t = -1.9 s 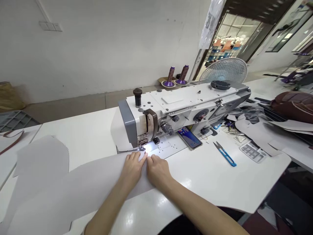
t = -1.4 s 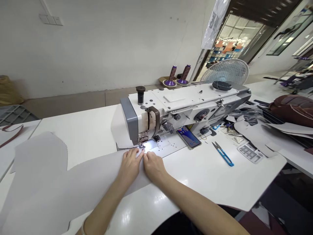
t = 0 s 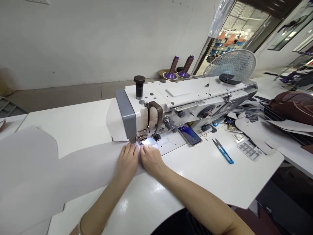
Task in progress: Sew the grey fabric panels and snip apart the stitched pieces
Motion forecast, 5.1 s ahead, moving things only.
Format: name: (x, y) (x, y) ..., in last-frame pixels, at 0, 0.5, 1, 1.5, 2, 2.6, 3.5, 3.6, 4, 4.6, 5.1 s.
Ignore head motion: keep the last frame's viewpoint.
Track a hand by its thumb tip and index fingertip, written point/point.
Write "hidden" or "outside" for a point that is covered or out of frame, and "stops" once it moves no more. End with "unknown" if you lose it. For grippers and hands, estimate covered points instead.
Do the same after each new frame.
grey fabric panel: (76, 173) (87, 150) (89, 140) (94, 131) (95, 127) (93, 124) (76, 150) (73, 152) (71, 155) (70, 158) (70, 158)

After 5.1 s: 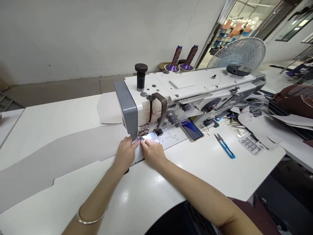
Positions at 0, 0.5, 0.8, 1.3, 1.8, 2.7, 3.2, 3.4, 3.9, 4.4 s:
grey fabric panel: (69, 153) (71, 152) (68, 154) (74, 132) (140, 202) (148, 183) (148, 181) (147, 182) (145, 187) (141, 186)
left hand: (134, 145)/(140, 141) (134, 143)/(139, 139) (132, 144)/(136, 139) (55, 160)/(68, 152) unknown
right hand: (144, 145)/(142, 144) (144, 145)/(144, 146) (145, 148)/(144, 147) (143, 148)/(142, 148) (148, 149)/(146, 149) (162, 141)/(161, 140) (159, 137)/(159, 136) (145, 149)/(145, 149) (147, 152)/(144, 150) (148, 150)/(145, 152)

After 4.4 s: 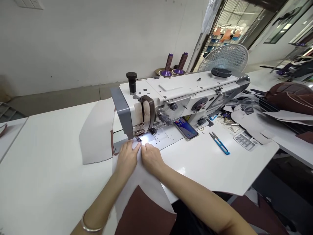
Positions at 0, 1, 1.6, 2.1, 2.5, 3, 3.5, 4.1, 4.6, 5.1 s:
grey fabric panel: (139, 186) (132, 168) (141, 189) (140, 185) (139, 178) (135, 169) (124, 147) (121, 145) (119, 144) (116, 140)
left hand: (134, 149)/(140, 143) (147, 185)/(154, 196) (135, 159)/(138, 152) (130, 153)/(135, 146) (134, 153)/(138, 146) (134, 154)/(139, 146) (136, 152)/(139, 146) (136, 151)/(142, 145) stops
right hand: (145, 151)/(143, 153) (144, 150)/(143, 152) (143, 150)/(141, 146) (144, 151)/(142, 152) (144, 150)/(142, 153) (147, 149)/(145, 151) (146, 149)/(145, 149) (146, 151)/(144, 152) (144, 151)/(142, 150) (145, 151)/(142, 150)

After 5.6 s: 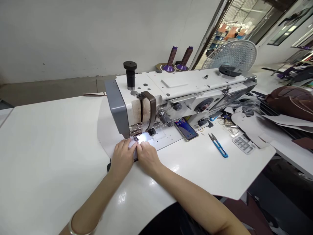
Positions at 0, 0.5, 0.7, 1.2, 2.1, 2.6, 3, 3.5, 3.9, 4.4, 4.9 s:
grey fabric panel: (109, 133) (108, 127) (107, 127) (107, 122) (109, 120) (108, 122) stops
left hand: (131, 149)/(137, 143) (131, 149)/(134, 144) (131, 149)/(134, 143) (125, 146)/(132, 139) (126, 147)/(132, 139) (122, 149)/(129, 141) (72, 180)/(86, 165) outside outside/(106, 234) outside/(67, 215) (38, 204)/(22, 189)
right hand: (141, 150)/(138, 151) (139, 149)/(138, 149) (140, 149)/(137, 150) (141, 149)/(139, 150) (139, 147)/(137, 147) (141, 148)/(140, 151) (142, 150)/(141, 152) (127, 168)/(124, 165) (110, 195)/(107, 195) outside (96, 217)/(101, 203)

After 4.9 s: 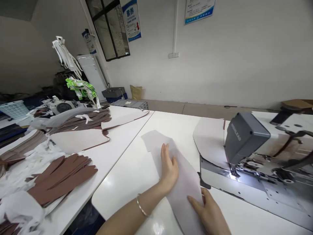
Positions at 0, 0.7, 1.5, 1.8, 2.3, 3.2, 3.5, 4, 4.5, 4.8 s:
grey fabric panel: (179, 180) (185, 175) (201, 173) (201, 170) (199, 171) (204, 161) (201, 159) (199, 157) (200, 152) (204, 139)
left hand: (172, 157)/(169, 145) (228, 184)/(237, 183) (228, 178)/(236, 179) (229, 179)/(240, 180) (232, 180)/(239, 182) (236, 178)/(241, 176) (233, 179)/(239, 176) (229, 176)/(234, 173) (232, 177)/(235, 174) (222, 171)/(231, 171)
right hand: (191, 195)/(192, 192) (250, 199)/(247, 199) (246, 194)/(239, 189) (245, 194)/(238, 186) (242, 195)/(234, 182) (240, 188)/(234, 179) (241, 187)/(234, 180) (240, 183)/(235, 181) (240, 182)/(236, 181) (246, 188)/(239, 184)

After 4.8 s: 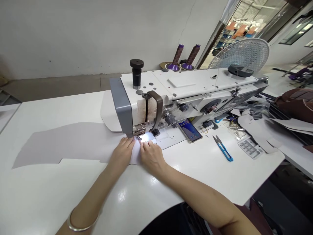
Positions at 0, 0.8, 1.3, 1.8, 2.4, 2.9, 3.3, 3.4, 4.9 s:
grey fabric panel: (78, 141) (88, 121) (88, 117) (89, 113) (60, 172) (59, 153) (61, 162) (61, 162) (56, 167)
left hand: (128, 147)/(135, 141) (134, 146)/(136, 142) (133, 147)/(138, 143) (129, 145)/(136, 138) (133, 148)/(133, 147) (128, 146)/(132, 146) (133, 143)/(135, 143) (133, 144)/(137, 142) (124, 144)/(131, 138)
right hand: (144, 149)/(142, 148) (142, 149)/(140, 148) (142, 150)/(139, 147) (142, 149)/(139, 147) (143, 146)/(139, 144) (140, 146)/(138, 145) (140, 142)/(139, 143) (140, 142)/(140, 143) (141, 145)/(141, 147)

